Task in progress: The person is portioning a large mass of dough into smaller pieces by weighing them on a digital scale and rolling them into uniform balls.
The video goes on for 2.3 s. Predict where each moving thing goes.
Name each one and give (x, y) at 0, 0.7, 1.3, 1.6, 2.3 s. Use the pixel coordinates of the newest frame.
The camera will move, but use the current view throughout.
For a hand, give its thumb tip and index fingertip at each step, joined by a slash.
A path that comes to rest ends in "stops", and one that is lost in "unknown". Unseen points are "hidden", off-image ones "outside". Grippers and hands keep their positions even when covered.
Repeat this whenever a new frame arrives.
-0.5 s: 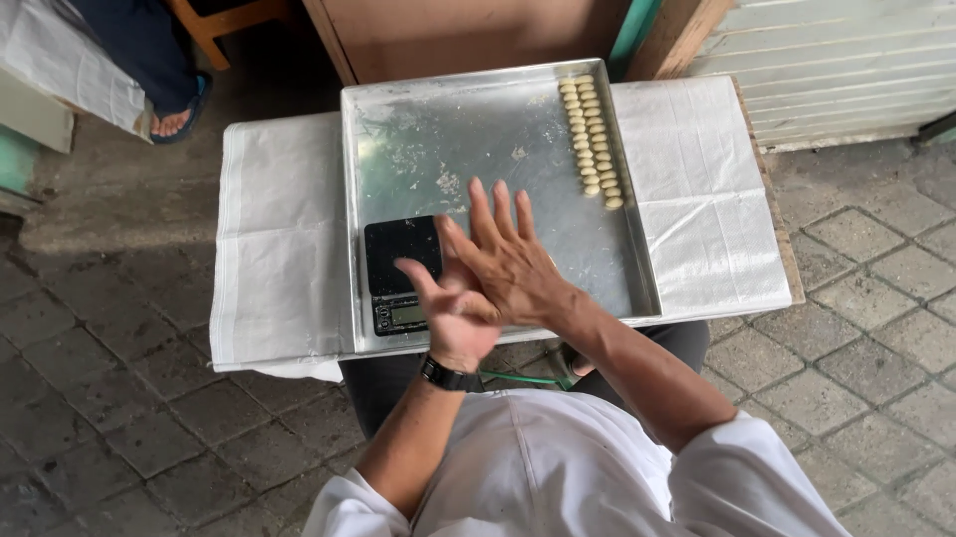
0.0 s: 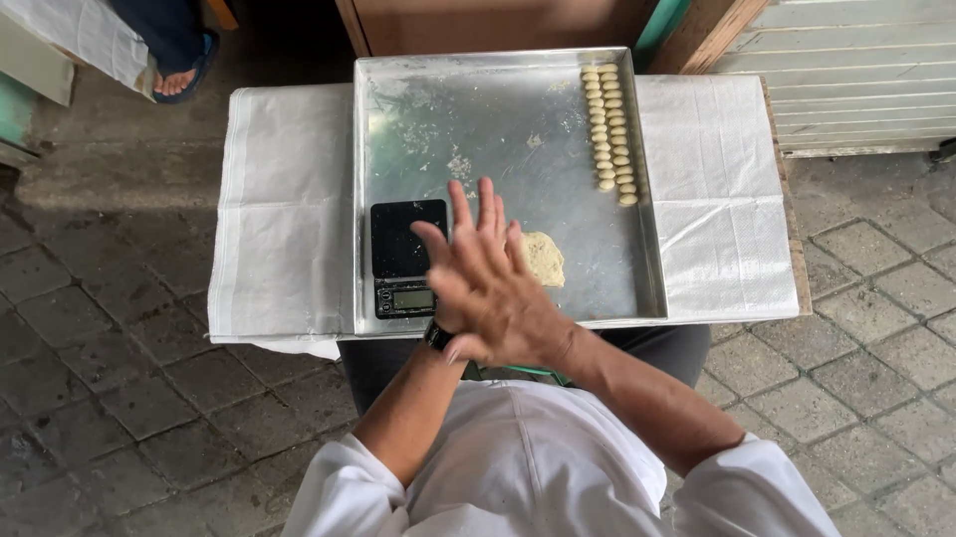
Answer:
left hand: (409, 228)/(453, 179) (409, 237)/(466, 178) (443, 248)/(483, 201) (402, 245)/(447, 187) (388, 244)/(436, 188)
right hand: (440, 363)/(421, 270) (464, 295)/(464, 199) (413, 372)/(383, 283) (429, 395)/(399, 299) (453, 311)/(461, 223)

